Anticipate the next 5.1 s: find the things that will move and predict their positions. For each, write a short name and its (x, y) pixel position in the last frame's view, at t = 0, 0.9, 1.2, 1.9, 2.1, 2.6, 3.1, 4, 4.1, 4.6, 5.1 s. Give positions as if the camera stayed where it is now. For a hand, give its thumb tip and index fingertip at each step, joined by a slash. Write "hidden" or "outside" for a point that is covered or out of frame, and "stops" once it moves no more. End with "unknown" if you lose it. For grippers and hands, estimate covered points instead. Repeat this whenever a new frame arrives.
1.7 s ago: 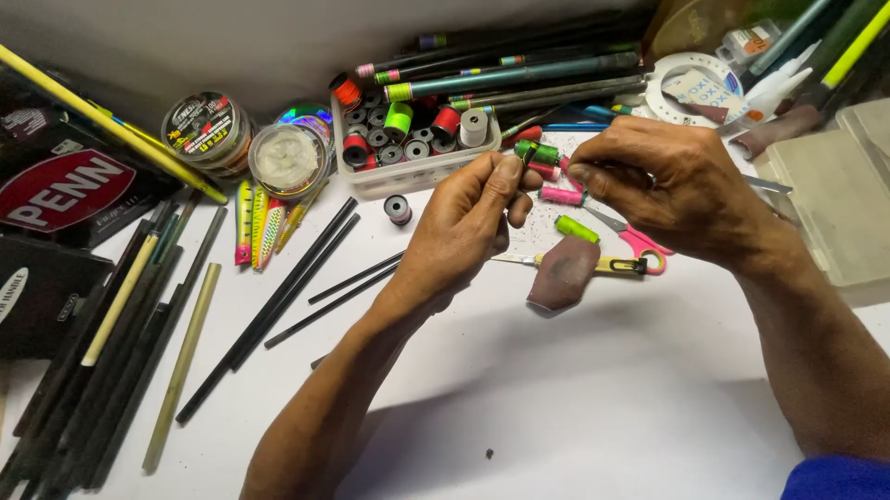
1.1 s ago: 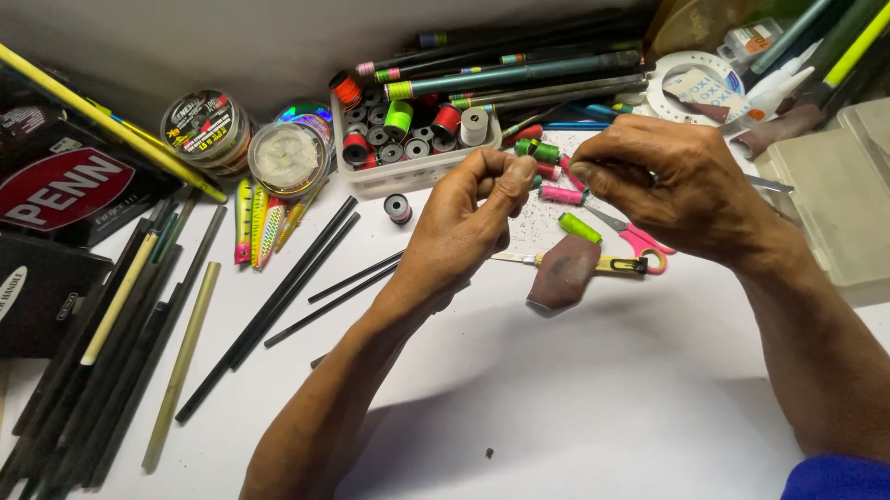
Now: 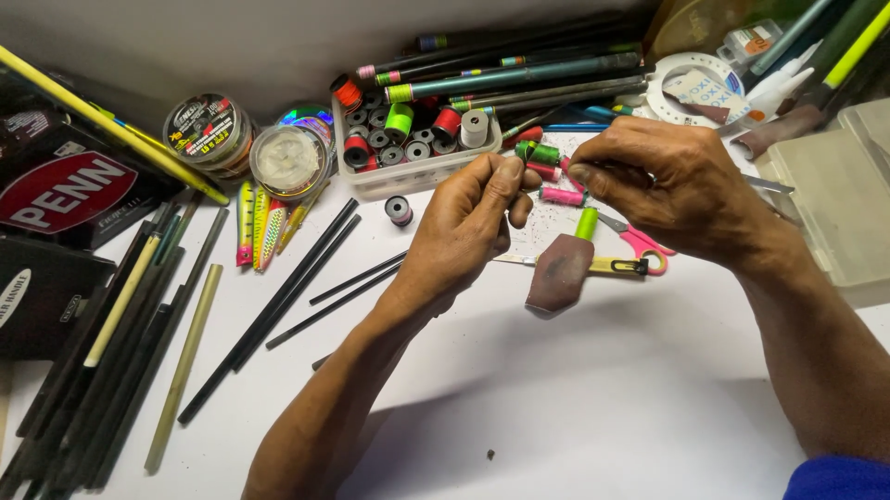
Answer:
thin black rod piece with green thread wrap: (524, 161) (523, 163) (521, 163) (525, 161) (524, 160) (524, 160) (522, 160) (516, 151) stops
left hand: (516, 160)/(541, 187) (528, 165)/(529, 185) (525, 166)/(524, 191) (527, 165)/(526, 191) (525, 165)/(526, 188) (527, 166)/(534, 188) (524, 167)/(538, 187) (512, 157)/(526, 176) (514, 157)/(517, 173) (509, 155)/(514, 161) (505, 151)/(521, 172)
right hand: (576, 177)/(574, 167) (573, 178)/(572, 168) (574, 179)/(573, 168) (578, 175)/(576, 166) (577, 177)/(577, 166) (575, 178)/(574, 168) (578, 179)/(576, 169) (587, 180)/(577, 155) (592, 176)/(577, 155) (595, 168)/(585, 153) (589, 163)/(579, 153)

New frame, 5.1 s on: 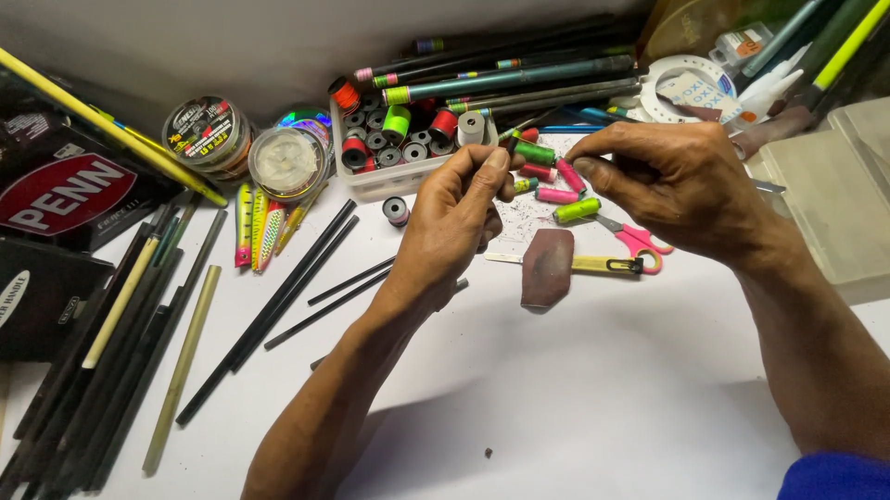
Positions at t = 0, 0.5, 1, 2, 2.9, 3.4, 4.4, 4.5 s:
left hand: (501, 152)/(516, 173) (511, 160)/(522, 185) (518, 166)/(521, 184) (514, 160)/(518, 184) (508, 161)/(517, 183) (515, 159)/(523, 184) (503, 154)/(520, 189) (510, 154)/(520, 149)

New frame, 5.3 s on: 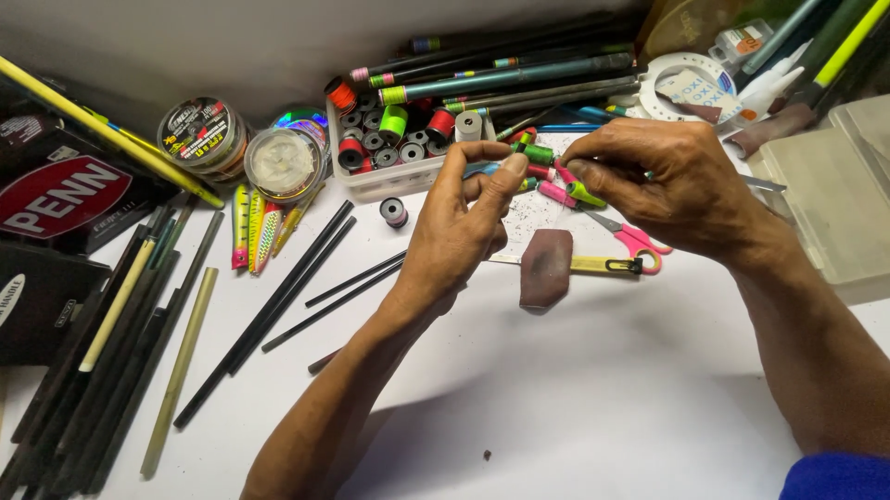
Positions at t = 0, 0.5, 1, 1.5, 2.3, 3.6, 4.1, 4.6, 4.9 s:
left hand: (521, 160)/(514, 159) (519, 168)/(505, 181) (507, 162)/(515, 185) (508, 163)/(507, 190) (498, 157)/(516, 183) (494, 154)/(519, 182) (495, 155)/(524, 184) (509, 163)/(496, 180) (510, 163)/(495, 181)

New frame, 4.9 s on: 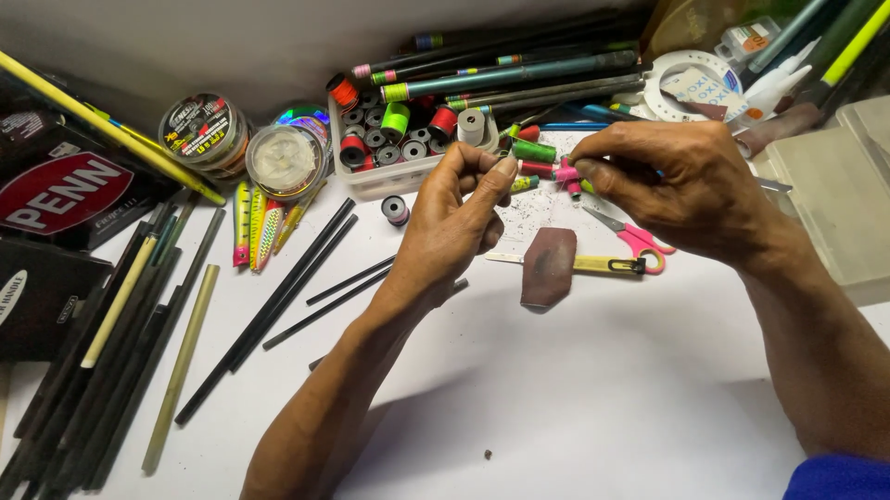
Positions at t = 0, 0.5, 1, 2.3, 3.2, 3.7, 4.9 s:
thin black rod piece with green thread wrap: (505, 149) (510, 150) (511, 149) (516, 154) (519, 165) (522, 154) (520, 152)
left hand: (512, 161)/(497, 180) (514, 164)/(507, 182) (509, 159)/(510, 182) (510, 159)/(525, 186) (512, 155)/(517, 184) stops
right hand: (586, 165)/(576, 161) (589, 148)/(586, 148) (583, 167)/(576, 165) (585, 165)/(574, 162) (577, 166)/(574, 165) (582, 164)/(574, 165) (594, 144)/(587, 146)

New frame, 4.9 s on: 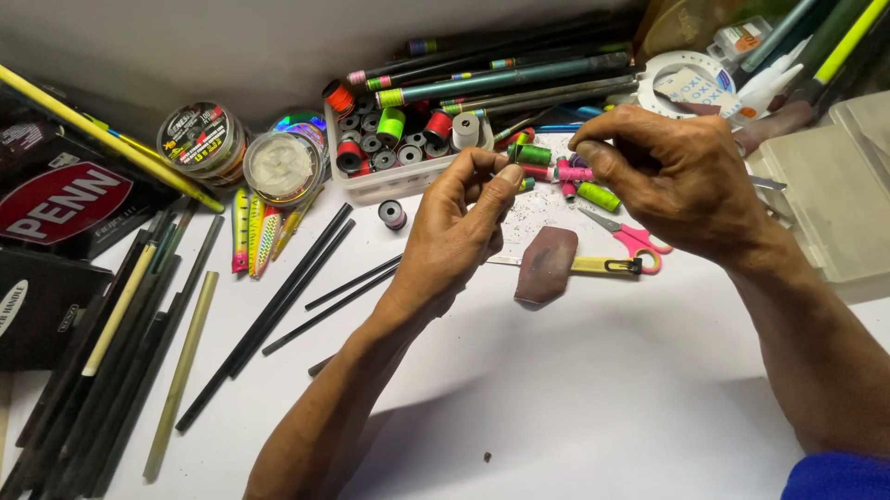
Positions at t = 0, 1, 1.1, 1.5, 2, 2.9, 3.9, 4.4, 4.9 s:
left hand: (517, 169)/(513, 183) (497, 158)/(518, 183) (503, 158)/(510, 184) (497, 156)/(520, 184) (493, 157)/(517, 185) (498, 157)/(505, 186) (497, 157)/(524, 186) (498, 158)/(523, 188) (505, 163)/(513, 183)
right hand: (586, 146)/(579, 148) (580, 166)/(570, 166) (582, 165)/(570, 165) (582, 166)/(571, 168) (581, 169)/(571, 170) stops

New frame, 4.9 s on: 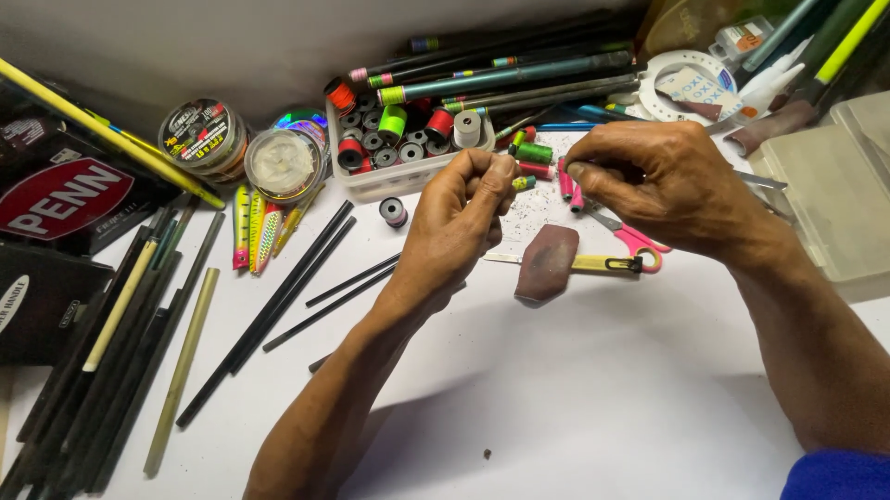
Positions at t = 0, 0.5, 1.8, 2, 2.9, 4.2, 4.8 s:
thin black rod piece with green thread wrap: (512, 151) (510, 147) (445, 112) (443, 112) (458, 132) (477, 175) (473, 205)
lime green thread spool: hidden hidden (640, 123) (649, 127) (579, 128) (498, 236) (498, 236)
left hand: (507, 160)/(515, 180) (504, 155)/(520, 171) (459, 121)/(472, 140) (458, 119)/(472, 137) (472, 146)/(481, 160) (493, 187)/(501, 202) (482, 224)/(471, 237)
right hand: (583, 169)/(570, 172) (584, 169)/(573, 173) (656, 112)/(667, 100) (665, 91)/(671, 91) (601, 135)/(600, 110) (505, 215)/(494, 212) (527, 229)/(509, 221)

